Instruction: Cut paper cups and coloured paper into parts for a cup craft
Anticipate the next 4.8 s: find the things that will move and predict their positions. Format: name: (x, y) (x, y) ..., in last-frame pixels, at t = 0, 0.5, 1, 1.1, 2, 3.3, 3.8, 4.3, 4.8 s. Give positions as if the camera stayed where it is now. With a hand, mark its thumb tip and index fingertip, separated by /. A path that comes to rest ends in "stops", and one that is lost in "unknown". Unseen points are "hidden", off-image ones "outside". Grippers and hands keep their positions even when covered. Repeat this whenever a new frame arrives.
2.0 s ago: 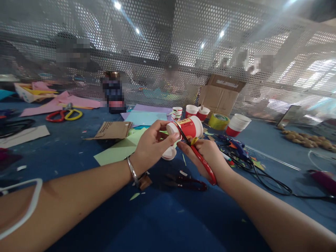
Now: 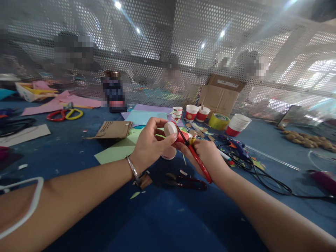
red and yellow handled scissors: (193, 152) (195, 153) (197, 152) (199, 152) (195, 153) (199, 160) (199, 169) (199, 173) (199, 170)
red paper cup: (182, 137) (179, 143) (180, 143) (180, 143) (182, 138) (189, 140) stops
white paper cup base: (171, 131) (172, 133) (174, 133) (174, 133) (173, 135) (159, 130) (158, 131) (160, 135) (168, 149)
left hand: (177, 134)/(168, 124) (179, 137)/(171, 129) (179, 140)/(175, 127) (179, 139)/(175, 126) (177, 131)/(170, 128) (165, 123)/(160, 117) (165, 127)/(159, 119) (164, 126)/(163, 125) (173, 132)/(173, 125)
right hand: (180, 146)/(191, 155) (182, 145)/(192, 157) (177, 143)/(192, 157) (177, 142)/(193, 158) (180, 145)/(189, 154) (189, 157)/(196, 156) (198, 165)/(197, 162) (198, 165)/(194, 156) (197, 140)/(195, 142)

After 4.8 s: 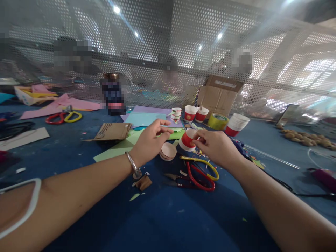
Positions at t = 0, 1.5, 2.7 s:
red paper cup: (188, 140) (238, 99) hidden
left hand: (172, 133)/(172, 125) (164, 120)/(159, 112) (170, 161)/(178, 132)
right hand: (196, 140)/(195, 142) (246, 103)/(244, 105) (194, 155)/(196, 158)

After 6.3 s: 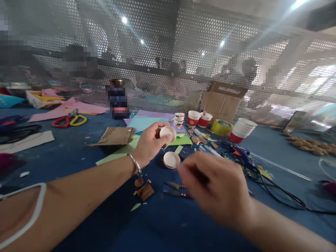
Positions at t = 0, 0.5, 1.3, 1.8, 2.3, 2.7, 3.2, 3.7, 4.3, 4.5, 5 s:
red and yellow handled scissors: hidden (205, 177) (206, 148) (205, 145) (211, 144) (215, 140) (203, 151) (204, 153) (205, 154) stops
white paper cup base: (168, 134) (163, 133) (164, 137) (165, 137) (174, 139) (177, 140) (179, 140) (181, 142) (181, 144) (180, 145) (177, 146)
left hand: (173, 135)/(170, 127) (170, 133)/(169, 129) (173, 134)/(168, 132) (176, 136)/(171, 134) (176, 144)/(178, 133) (175, 133)/(182, 134) (172, 135)/(178, 134) (173, 137)/(183, 135) (173, 138)/(184, 138) (173, 138)/(183, 139) (172, 138)/(183, 145)
right hand: (186, 160)/(190, 171) (202, 169)/(205, 170) (199, 151)/(197, 142) (201, 137)/(200, 140) (209, 129)/(198, 135) (218, 126)/(200, 133) (188, 155)/(193, 145) (196, 151)/(193, 144) (203, 150)/(197, 148) (206, 151)/(199, 149) (205, 152)/(199, 151)

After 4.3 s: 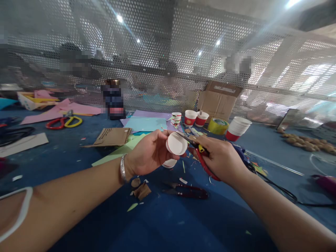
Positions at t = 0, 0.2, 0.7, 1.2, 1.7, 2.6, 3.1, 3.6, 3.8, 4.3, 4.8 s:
red and yellow handled scissors: (201, 153) (201, 154) (202, 155) (200, 157) (201, 157) (200, 157) (200, 158) (200, 160) (200, 159) (200, 161) (200, 162)
white paper cup base: (177, 143) (176, 145) (172, 146) (171, 153) (169, 149) (168, 148) (168, 149) (169, 153) (169, 153) (170, 156) (169, 159)
left hand: (169, 138)/(180, 138) (169, 138)/(179, 139) (168, 138)/(179, 145) (169, 142)/(181, 148) (170, 138)/(180, 150) (172, 128)/(179, 150) (172, 132)/(181, 152) (174, 136)/(181, 156) (175, 138)/(181, 158) (175, 139)/(179, 162) (177, 142)/(179, 166)
right hand: (199, 149)/(193, 147) (202, 150)/(196, 149) (201, 151)/(196, 150) (197, 152)/(196, 154) (199, 152)/(198, 154) (202, 153)/(197, 151) (202, 153)/(201, 155) (203, 155)/(202, 157) (203, 154)/(201, 157) (204, 155)/(200, 157) (205, 156)/(202, 160)

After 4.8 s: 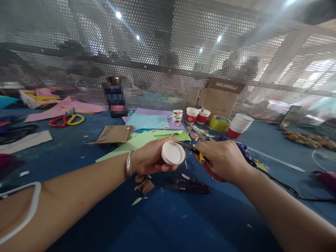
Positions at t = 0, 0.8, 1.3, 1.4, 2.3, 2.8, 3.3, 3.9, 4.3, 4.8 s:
red and yellow handled scissors: (202, 158) (202, 161) (204, 157) (203, 152) (204, 161) (204, 161) (202, 158) (199, 156) (197, 153) (197, 153)
white paper cup base: (173, 153) (172, 159) (170, 153) (166, 143) (164, 152) (164, 156) (164, 156) (166, 142) (167, 137) (167, 130)
white paper cup base: (172, 158) (172, 158) (172, 158) (172, 158) (172, 158) (172, 158) (178, 151) (180, 154) (173, 152) (176, 148)
left hand: (179, 138)/(181, 161) (184, 143)/(182, 170) (180, 138)/(178, 162) (174, 129)/(174, 149) (173, 143)/(175, 150) (171, 147)/(169, 148) (173, 155)/(178, 144) (165, 143)/(170, 141) (176, 142)/(173, 143) (182, 137)/(182, 140)
right hand: (207, 152)/(204, 156) (204, 153)/(202, 158) (201, 149)/(199, 150) (200, 148)/(200, 147) (203, 158)/(202, 152) (200, 154)/(196, 150) (185, 162)/(184, 166) (188, 163)/(187, 165) (182, 157)/(183, 161) (186, 143)/(186, 149)

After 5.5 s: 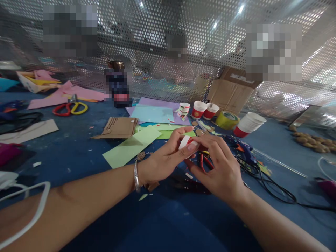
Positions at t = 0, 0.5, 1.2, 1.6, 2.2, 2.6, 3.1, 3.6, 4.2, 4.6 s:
white paper cup base: (184, 143) (189, 145) (186, 141) (185, 141) (182, 141) (175, 137) (171, 132) (177, 135) (187, 141) (191, 149)
white paper cup base: (190, 146) (190, 148) (199, 147) (188, 141) (183, 142) (176, 136) (173, 132) (177, 136) (181, 140) (183, 149)
dark red thread snips: (191, 185) (191, 185) (191, 185) (191, 185) (191, 185) (191, 185) (190, 185) (200, 161) (209, 155) (209, 148)
left hand: (195, 143)/(194, 130) (197, 156)/(190, 139) (194, 142)/(196, 137) (196, 146)/(196, 130) (189, 147)/(189, 126) (179, 139)/(184, 128) (176, 140)/(180, 123) (184, 147)/(185, 125) (180, 140)/(192, 129) (181, 145)/(196, 137)
right hand: (192, 156)/(192, 139) (190, 161)/(192, 142) (201, 152)/(201, 150) (195, 156)/(188, 147) (193, 155)/(187, 144) (191, 161)/(192, 162) (191, 190)/(190, 189) (201, 153)/(206, 160) (204, 144)/(203, 151) (197, 152)/(201, 147)

